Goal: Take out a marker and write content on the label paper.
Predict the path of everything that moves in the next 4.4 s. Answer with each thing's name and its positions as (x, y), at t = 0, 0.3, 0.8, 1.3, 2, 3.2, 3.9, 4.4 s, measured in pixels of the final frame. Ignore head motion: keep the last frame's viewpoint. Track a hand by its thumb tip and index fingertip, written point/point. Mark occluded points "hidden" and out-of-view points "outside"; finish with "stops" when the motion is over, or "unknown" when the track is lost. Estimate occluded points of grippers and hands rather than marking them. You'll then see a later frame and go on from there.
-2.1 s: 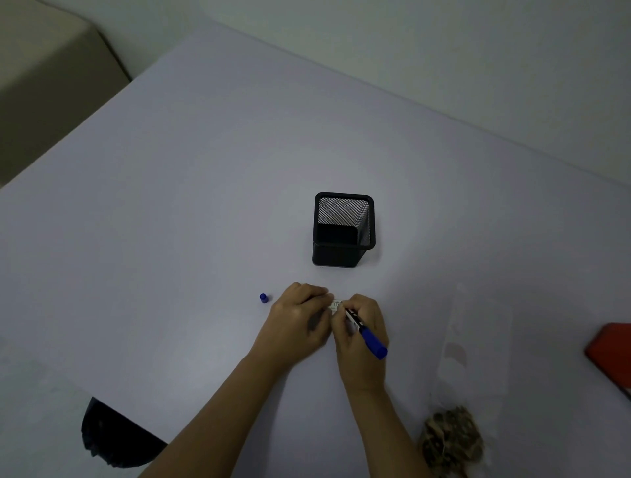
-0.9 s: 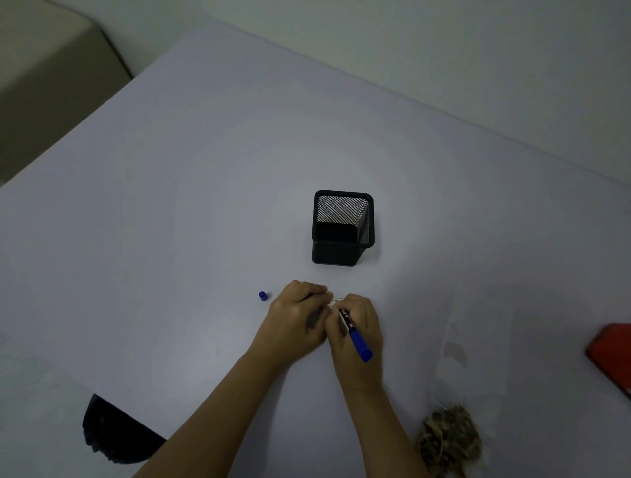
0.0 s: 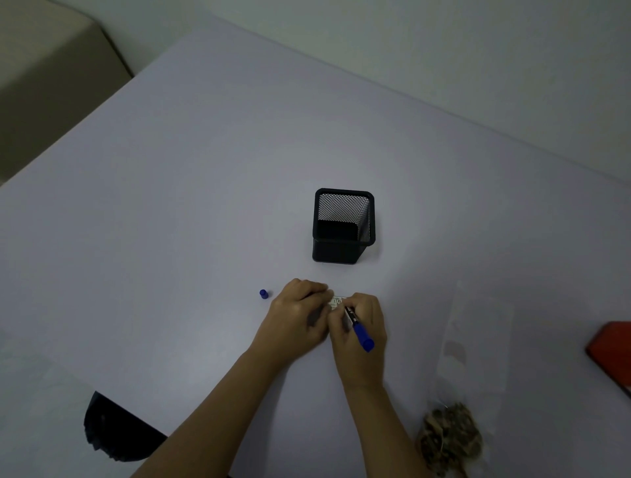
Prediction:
blue marker pen: (358, 326) (354, 330) (360, 325) (363, 325) (426, 316) (396, 295) (377, 266) (360, 210)
small blue marker cap: (263, 294) (263, 294) (263, 294) (263, 294) (263, 294) (342, 287) (325, 283) hidden
left hand: (332, 310)/(331, 294) (333, 309)/(332, 294) (333, 309)/(331, 294) (333, 309)/(331, 294) (323, 304)/(323, 292) (331, 283)/(342, 275) (317, 282)/(329, 275) (329, 245)/(313, 201)
right hand: (342, 305)/(344, 312) (341, 306)/(342, 311) (343, 304)/(343, 310) (343, 306)/(344, 314) (387, 292)/(388, 289) (386, 284)/(379, 285) (385, 256)/(392, 240) (386, 191)/(388, 175)

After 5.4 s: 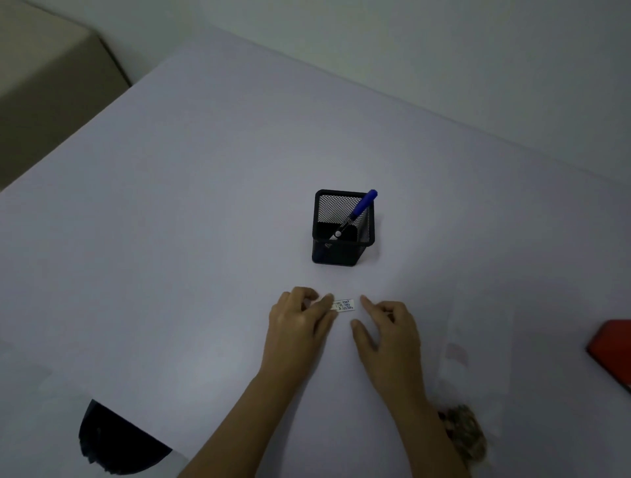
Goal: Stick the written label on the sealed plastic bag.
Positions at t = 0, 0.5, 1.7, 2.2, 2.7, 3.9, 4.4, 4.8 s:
left hand: (333, 312)/(327, 299) (335, 311)/(333, 302) outside unknown
right hand: (354, 322)/(364, 296) (352, 318)/(357, 299) outside unknown

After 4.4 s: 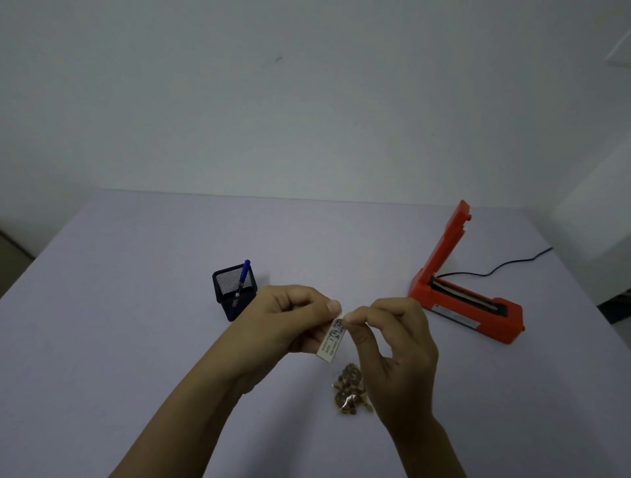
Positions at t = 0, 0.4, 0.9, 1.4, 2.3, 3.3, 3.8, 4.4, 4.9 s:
small white written label: (331, 339) (338, 307) (321, 312) (350, 314) (349, 321) stops
white label backing strip: hidden (323, 292) (257, 354) (254, 358) (247, 365) stops
left hand: (340, 303)/(346, 321) (309, 278)/(316, 292) (244, 343)/(246, 357) (258, 328)/(262, 335) (335, 320)/(337, 321) (336, 322)/(337, 316) (338, 325)/(337, 316) (330, 336)/(332, 327) (324, 337)/(340, 323)
right hand: (355, 313)/(353, 310) (355, 311)/(357, 308) (337, 314)/(335, 319) (362, 313)/(361, 311) (358, 321)/(355, 321) (355, 324)/(356, 323) (354, 325)/(354, 324) (362, 339)/(359, 328) (364, 342)/(352, 326)

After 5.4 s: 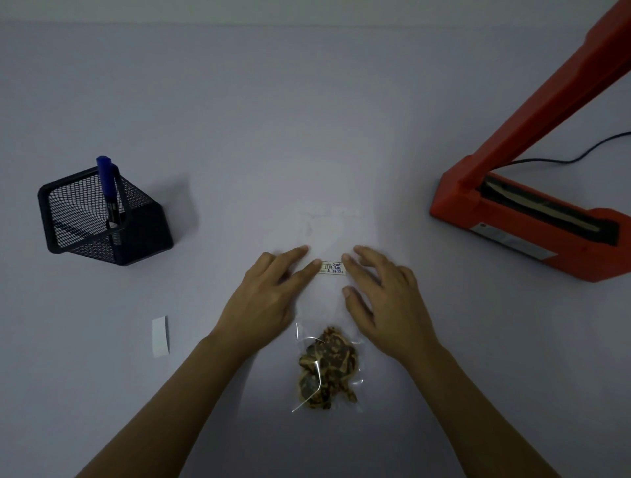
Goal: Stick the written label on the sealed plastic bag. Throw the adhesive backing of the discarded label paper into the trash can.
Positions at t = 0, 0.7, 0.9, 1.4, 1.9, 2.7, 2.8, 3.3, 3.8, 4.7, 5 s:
blue marker pen: (110, 202) (110, 202) (110, 202) (110, 202) (110, 202) (110, 202) (110, 202) (110, 202) (110, 202) (179, 70) (239, 11)
small white written label: (330, 267) (330, 267) (330, 267) (330, 267) (326, 274) (302, 106) (298, 82) (302, 58) stops
clear plastic bag of dried pieces: (330, 321) (330, 321) (330, 321) (330, 321) (326, 321) (303, 159) (299, 134) (301, 105) stops
black mesh pen holder: (107, 216) (107, 216) (107, 216) (107, 216) (107, 216) (107, 216) (107, 216) (107, 216) (107, 216) (164, 84) (227, 34)
left hand: (289, 281)/(312, 256) (288, 285)/(314, 257) (288, 284)/(312, 255) (257, 288)/(274, 237) (322, 376)/(290, 323) (286, 167)/(265, 138) (284, 144)/(263, 119) (291, 105)/(266, 92) (224, 103)/(203, 63) (198, 82)/(155, 30) (250, 24)/outside
right hand: (350, 286)/(348, 253) (351, 285)/(341, 254) (351, 287)/(343, 253) (377, 285)/(376, 257) (346, 366)/(364, 324) (310, 162)/(327, 142) (306, 140)/(325, 123) (309, 105)/(330, 93) (272, 141)/(279, 112) (242, 183)/(266, 165) (257, 183)/(275, 167)

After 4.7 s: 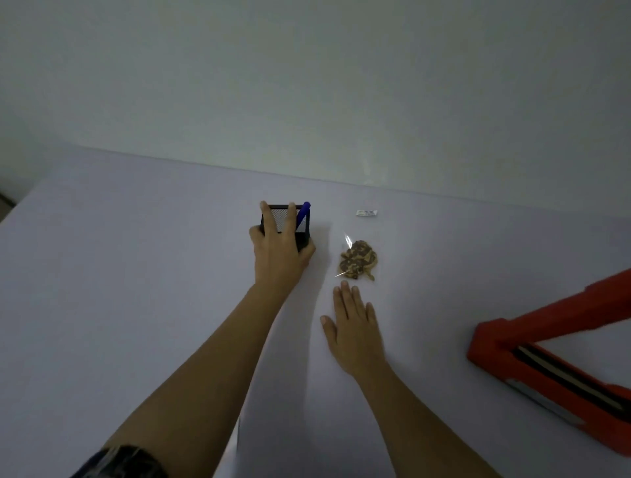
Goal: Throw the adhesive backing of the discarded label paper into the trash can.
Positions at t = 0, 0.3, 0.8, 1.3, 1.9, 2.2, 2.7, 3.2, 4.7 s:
blue marker pen: (298, 221) (339, 182) stops
white label backing strip: (235, 436) (235, 436) (235, 436) (246, 379) (243, 426) outside outside outside hidden
black mesh pen holder: (286, 229) (327, 194) (332, 187) stops
left hand: (312, 235)/(294, 202) (347, 196)/(336, 167) (356, 191)/(331, 156) (237, 400)/(240, 386) (240, 443)/(238, 421) outside/(168, 446) outside outside outside
right hand: (328, 309)/(340, 289) (335, 305)/(346, 290) (335, 303)/(347, 285) (298, 398)/(307, 369) (267, 455)/(279, 410) outside/(236, 422) outside outside outside

